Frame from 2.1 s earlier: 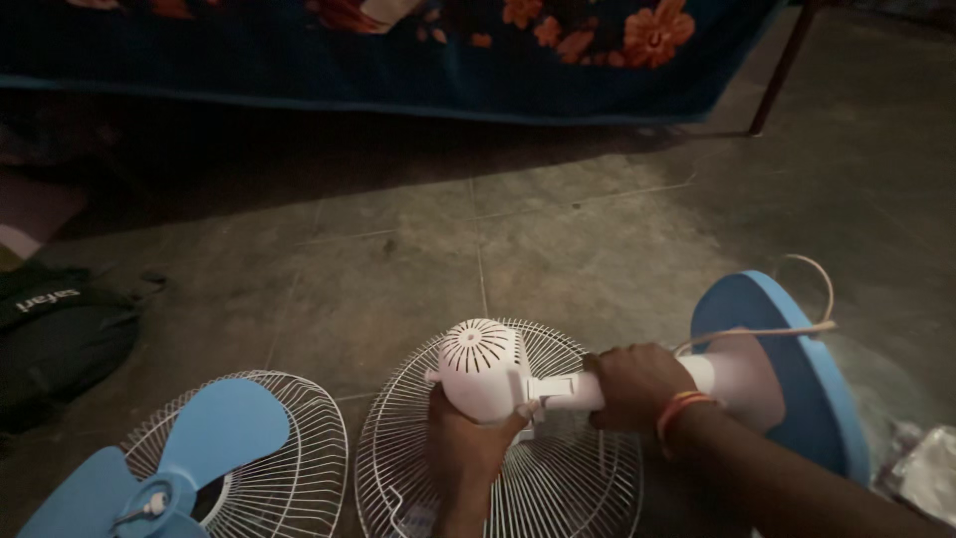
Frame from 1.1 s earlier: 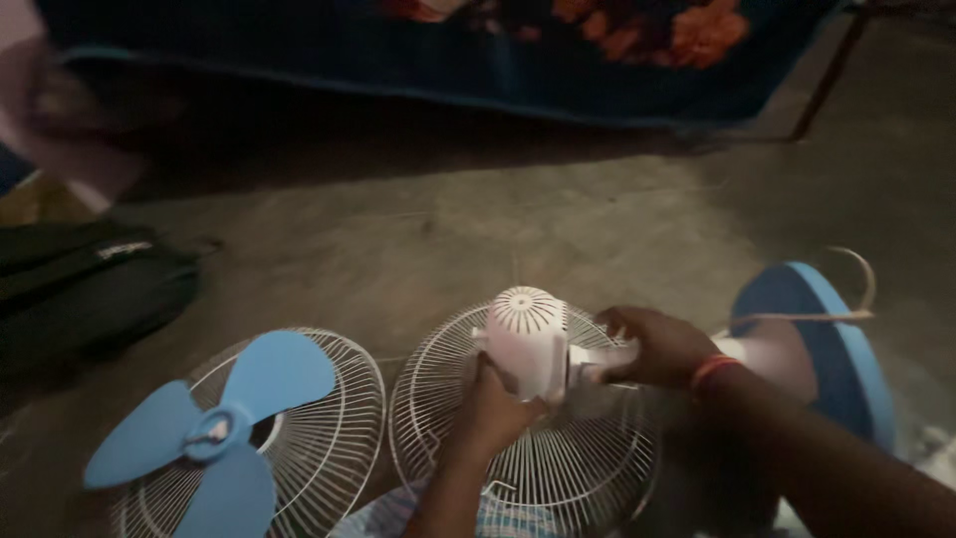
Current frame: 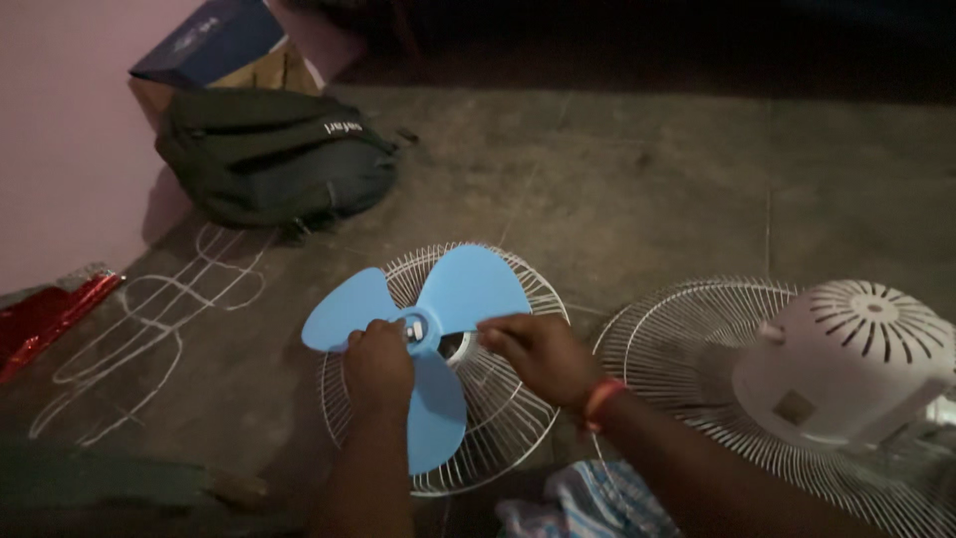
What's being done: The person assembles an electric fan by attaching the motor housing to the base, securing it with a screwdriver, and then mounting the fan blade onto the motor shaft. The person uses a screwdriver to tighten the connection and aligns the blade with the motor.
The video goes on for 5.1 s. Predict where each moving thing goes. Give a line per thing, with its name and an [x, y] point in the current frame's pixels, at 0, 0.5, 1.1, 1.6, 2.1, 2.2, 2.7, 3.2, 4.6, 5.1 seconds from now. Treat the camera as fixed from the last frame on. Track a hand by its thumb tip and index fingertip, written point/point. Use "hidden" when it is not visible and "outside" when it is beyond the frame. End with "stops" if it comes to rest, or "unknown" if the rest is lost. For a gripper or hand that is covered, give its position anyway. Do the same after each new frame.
bolt with white plastic knob: [411, 332] [405, 344] outside [804, 472] [529, 356] [528, 359] [514, 369] [686, 436] outside outside
small metal fastener: hidden hidden [752, 486] [540, 362] [455, 344] [450, 343] [413, 343] [386, 295] hidden hidden
left hand: [399, 334]/[400, 335] [385, 340]/[381, 341] [801, 498]/[794, 481] [568, 361]/[565, 353] [445, 351]/[438, 348] [437, 342]/[432, 332] [406, 339]/[400, 341] [425, 302]/[418, 298] [940, 420]/[936, 416] outside/[931, 438]
right hand: [488, 340]/[480, 333] [620, 388]/[601, 376] outside/[845, 509] [778, 463]/[748, 422] [516, 350]/[511, 343] [512, 360]/[509, 352] [496, 366]/[493, 362] [661, 428]/[645, 406] outside/[944, 508] outside

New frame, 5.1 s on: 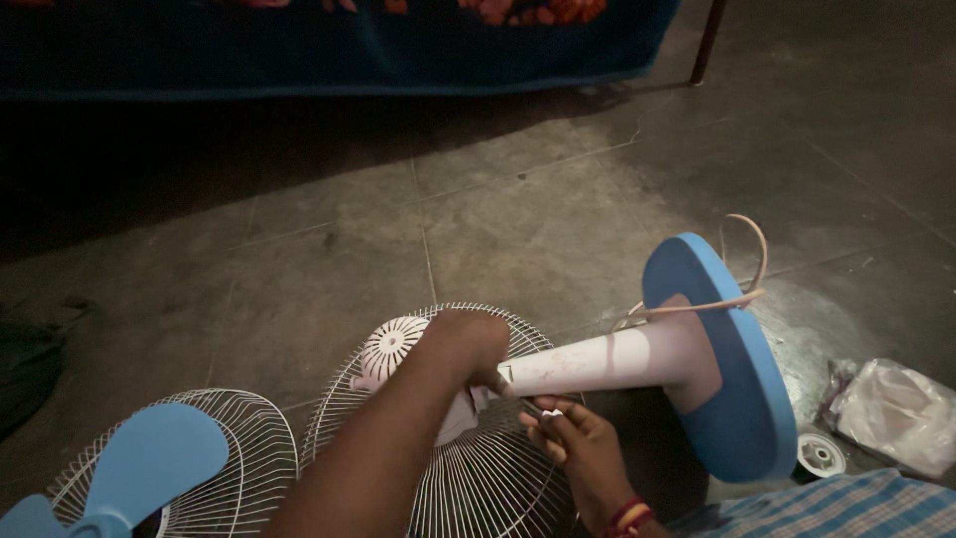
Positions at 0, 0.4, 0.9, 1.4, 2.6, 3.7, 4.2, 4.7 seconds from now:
bolt with white plastic knob: [548, 412] [532, 431] [509, 426] [511, 426] [505, 416] [511, 413] stops
right hand: [549, 417]/[538, 407] [523, 449]/[522, 427] [501, 443]/[510, 411] [498, 443]/[509, 424] [492, 424]/[506, 427] [501, 414]/[520, 437] [530, 402]/[500, 426] [506, 401]/[495, 438]

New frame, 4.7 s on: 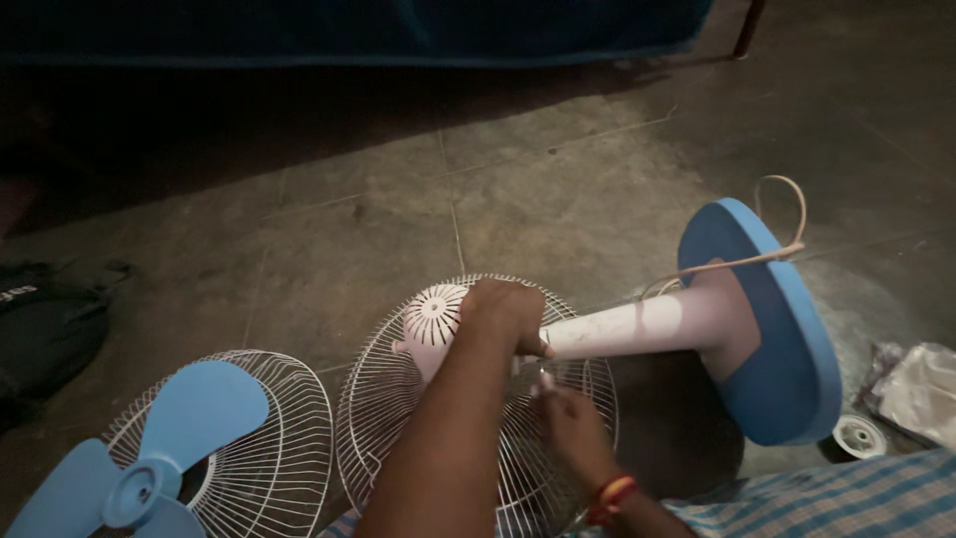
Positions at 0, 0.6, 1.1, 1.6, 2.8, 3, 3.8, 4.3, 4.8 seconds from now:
white fan body with blue base and rear grille: [574, 338] [574, 338] [574, 338] [574, 338] [525, 340] [528, 335] [541, 336] stops
left hand: [546, 362]/[520, 332] [547, 363]/[521, 334] [545, 363]/[523, 336] [547, 375]/[523, 339] [484, 359]/[426, 327] [487, 359]/[434, 334] [521, 378]/[522, 383] [501, 353]/[539, 344] [505, 354]/[541, 345]
right hand: [540, 373]/[527, 409] [533, 386]/[550, 389] [556, 369]/[539, 392] [546, 390]/[543, 421] [570, 360]/[557, 303] [565, 355]/[558, 303] [566, 354]/[548, 303] stops

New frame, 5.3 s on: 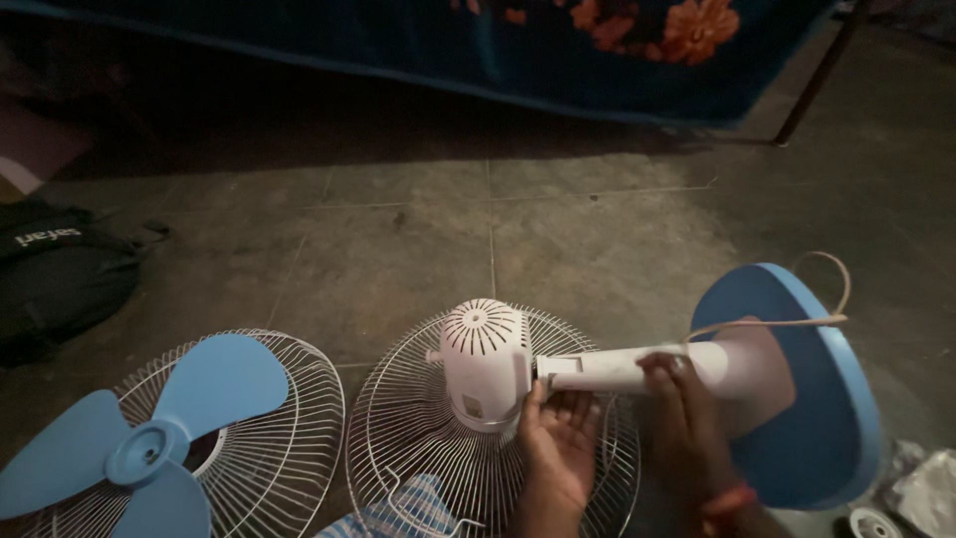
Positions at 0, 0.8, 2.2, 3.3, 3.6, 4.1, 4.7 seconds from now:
right hand: [658, 375]/[638, 371] [634, 387]/[636, 338] [628, 393]/[624, 340] [568, 438]/[572, 397] [560, 434]/[565, 406] [560, 442]/[552, 404] [561, 429]/[567, 405]

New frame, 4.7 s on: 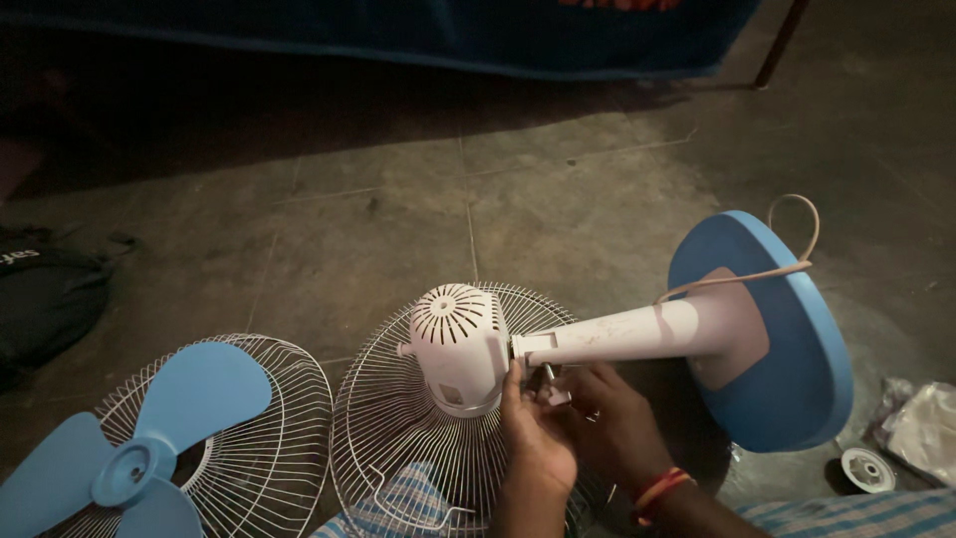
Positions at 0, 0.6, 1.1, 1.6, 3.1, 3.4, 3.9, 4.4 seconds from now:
left hand: [509, 359]/[540, 361] [514, 364]/[542, 364] [519, 363]/[548, 361] [547, 379]/[565, 400] [546, 381]/[543, 389] [552, 386]/[552, 392] [549, 385]/[555, 386] [549, 381]/[543, 383]
right hand: [550, 411]/[555, 386] [555, 400]/[560, 375] [554, 401]/[553, 388] [568, 399]/[571, 388] [561, 398]/[562, 381] [568, 401]/[565, 385] [562, 393]/[563, 378] [559, 394]/[557, 375]

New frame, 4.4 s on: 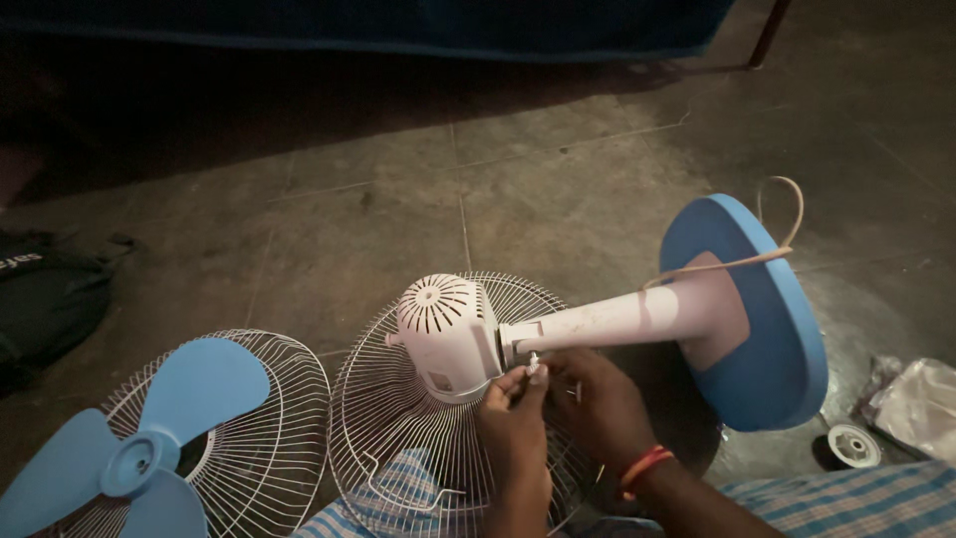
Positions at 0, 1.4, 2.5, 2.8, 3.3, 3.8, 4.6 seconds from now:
green and yellow screwdriver: hidden hidden hidden hidden [861, 248] [588, 420] [587, 425]
right hand: [545, 382]/[543, 363] [544, 375]/[559, 372] [837, 354]/[809, 360] [678, 403]/[685, 406] [640, 418]/[648, 413] [603, 458]/[601, 429] [595, 450]/[604, 424]

